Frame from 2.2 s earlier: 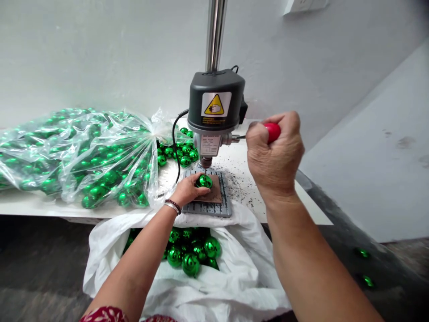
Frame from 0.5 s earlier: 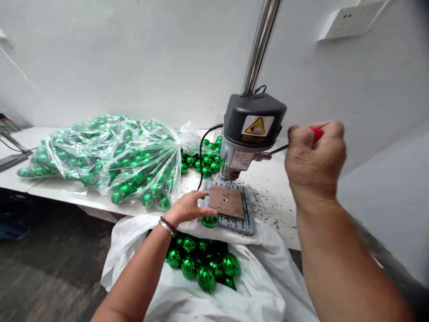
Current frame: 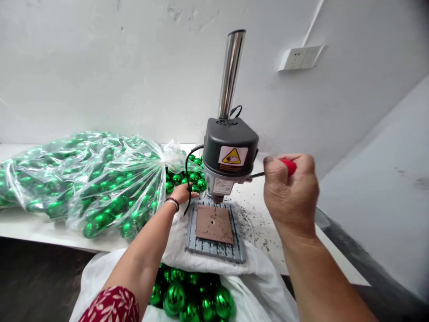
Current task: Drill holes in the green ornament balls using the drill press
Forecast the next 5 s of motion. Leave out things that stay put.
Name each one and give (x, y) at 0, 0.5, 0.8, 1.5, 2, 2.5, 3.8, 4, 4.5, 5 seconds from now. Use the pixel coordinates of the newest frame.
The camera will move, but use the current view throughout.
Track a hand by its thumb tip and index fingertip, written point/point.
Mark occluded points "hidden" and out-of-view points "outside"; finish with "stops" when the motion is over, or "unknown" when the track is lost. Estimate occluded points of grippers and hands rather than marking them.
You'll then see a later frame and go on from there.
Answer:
drill press lever with red knob: (287, 166) (289, 168) (290, 172) (278, 142) (277, 141) (278, 142) (291, 180) (288, 197) (282, 209) (278, 218)
green ornament ball: hidden (179, 190) (188, 208) (204, 217) (207, 217) (206, 214) (213, 218) stops
left hand: (197, 197)/(193, 184) (184, 193)/(178, 185) (194, 211)/(188, 199) (208, 225)/(205, 207) (211, 223)/(210, 208) (210, 220)/(205, 205) (217, 228)/(214, 206) (218, 228)/(215, 208) stops
right hand: (268, 156)/(275, 164) (271, 159)/(277, 165) (274, 161)/(277, 167) (263, 134)/(271, 143) (266, 135)/(267, 140) (265, 136)/(268, 140) (273, 173)/(280, 177) (274, 190)/(278, 191) (271, 200)/(271, 203) (264, 209)/(266, 209)

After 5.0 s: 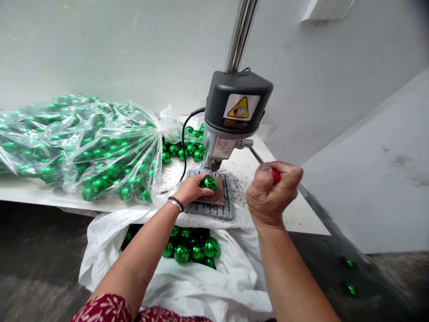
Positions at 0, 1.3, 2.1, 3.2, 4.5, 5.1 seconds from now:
drill press lever with red knob: (273, 176) (301, 121) (296, 128) (295, 108) (281, 166) (285, 162)
green ornament ball: hidden hidden (192, 184) (203, 181) (208, 184) (208, 184)
left hand: (212, 193)/(212, 177) (172, 165)/(174, 156) (197, 182)/(192, 178) (210, 186)/(202, 177) (214, 191)/(207, 179) (214, 191)/(206, 179)
right hand: (262, 168)/(263, 169) (282, 112)/(287, 119) (279, 115)/(285, 124) (275, 102)/(297, 109) (271, 156)/(272, 160) (273, 149)/(274, 152)

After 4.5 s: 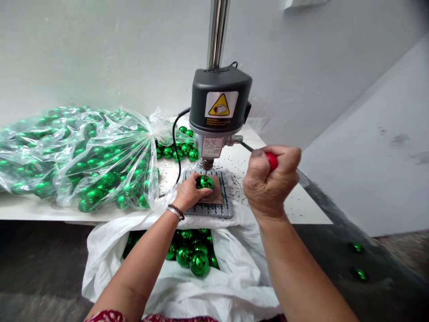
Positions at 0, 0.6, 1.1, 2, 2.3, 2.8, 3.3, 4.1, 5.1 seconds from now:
drill press lever with red knob: (269, 161) (273, 156) (280, 107) (279, 111) (280, 111) (279, 112) (280, 111) (279, 112) (275, 156)
green ornament ball: (204, 184) (205, 184) (192, 244) hidden hidden hidden hidden hidden hidden
green ornament ball: hidden hidden hidden (165, 167) (174, 171) (190, 180) (197, 181) (204, 184) (205, 184)
left hand: (211, 190)/(203, 179) (211, 190)/(203, 179) (176, 175)/(177, 174) (171, 174)/(167, 161) (175, 169)/(173, 162) (192, 178)/(191, 173) (202, 185)/(198, 173) (210, 192)/(207, 174) (210, 192)/(209, 180)
right hand: (259, 151)/(260, 156) (260, 145)/(262, 148) (260, 107)/(268, 108) (260, 103)/(268, 112) (262, 104)/(271, 111) (264, 100)/(266, 112) (267, 97)/(269, 110) (265, 98)/(267, 110) (262, 145)/(263, 149)

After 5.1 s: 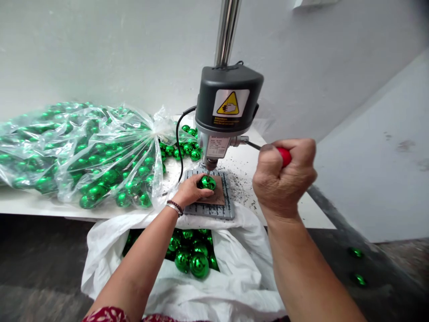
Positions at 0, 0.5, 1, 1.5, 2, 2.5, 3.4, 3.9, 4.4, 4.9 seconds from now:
drill press lever with red knob: (283, 157) (273, 171) (289, 110) (290, 115) (289, 120) (287, 124) stops
green ornament ball: (207, 184) (206, 184) (199, 195) hidden hidden hidden hidden hidden hidden hidden
green ornament ball: hidden hidden hidden hidden (176, 169) (189, 182) (199, 180) (206, 183) (203, 180) (206, 182)
left hand: (212, 193)/(210, 180) (212, 193)/(210, 182) (206, 205)/(205, 189) (162, 170)/(165, 170) (181, 176)/(177, 161) (194, 183)/(187, 174) (204, 186)/(200, 172) (211, 187)/(209, 174) (208, 182)/(205, 174) (212, 188)/(207, 175)
right hand: (270, 146)/(270, 150) (260, 165)/(260, 166) (271, 102)/(279, 108) (267, 109)/(276, 113) (271, 112)/(277, 119) (271, 112)/(273, 122) (275, 113)/(274, 122) (275, 114)/(273, 121) (274, 114)/(275, 121) (273, 115)/(278, 123)

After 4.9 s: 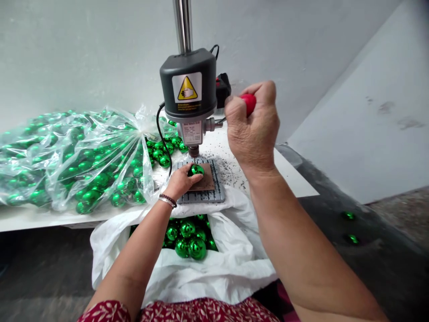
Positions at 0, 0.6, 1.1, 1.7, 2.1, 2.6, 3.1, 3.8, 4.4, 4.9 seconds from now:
drill press lever with red knob: (247, 104) (245, 128) (242, 148) (239, 154) (250, 104) (247, 110) (248, 113) (246, 114) (245, 106) (245, 106)
green ornament ball: (196, 172) (197, 173) (197, 173) (197, 173) (189, 202) hidden hidden hidden hidden hidden
green ornament ball: hidden hidden hidden hidden hidden hidden (162, 162) (186, 177) (190, 173) (189, 172)
left hand: (201, 176)/(196, 165) (201, 177)/(196, 165) (202, 177)/(199, 169) (202, 178)/(198, 167) (191, 203)/(193, 190) (169, 162)/(165, 156) (162, 157)/(162, 153) (191, 180)/(186, 171) (194, 177)/(193, 171) (194, 177)/(189, 165)
right hand: (232, 96)/(239, 103) (236, 124)/(233, 129) (231, 138)/(229, 141) (228, 143)/(228, 144) (233, 101)/(235, 104) (233, 105)/(235, 109) (234, 105)/(236, 112) (233, 104)/(235, 111) (231, 92)/(233, 104) (231, 98)/(236, 104)

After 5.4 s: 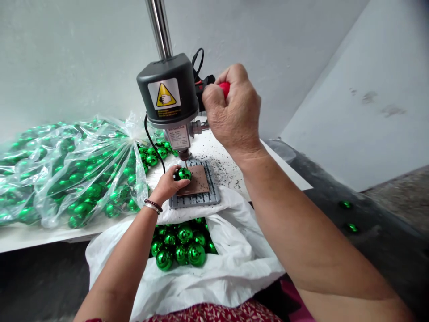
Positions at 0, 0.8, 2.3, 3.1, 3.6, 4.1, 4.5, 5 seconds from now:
drill press lever with red knob: (223, 90) (225, 97) (225, 154) (226, 100) (226, 100) (228, 101) (226, 100) (219, 77)
green ornament ball: hidden hidden hidden hidden (154, 160) (163, 181) (175, 180) (182, 177)
left hand: (189, 181)/(183, 169) (195, 181)/(190, 168) (195, 183)/(191, 172) (148, 163)/(151, 159) (160, 164)/(154, 157) (156, 179)/(162, 175) (183, 181)/(180, 176) (187, 177)/(185, 174)
right hand: (208, 86)/(216, 93) (210, 90)/(215, 96) (212, 143)/(219, 144) (202, 97)/(218, 99) (204, 98)/(219, 100) (208, 98)/(218, 101) (208, 93)/(216, 100) (202, 73)/(210, 80)

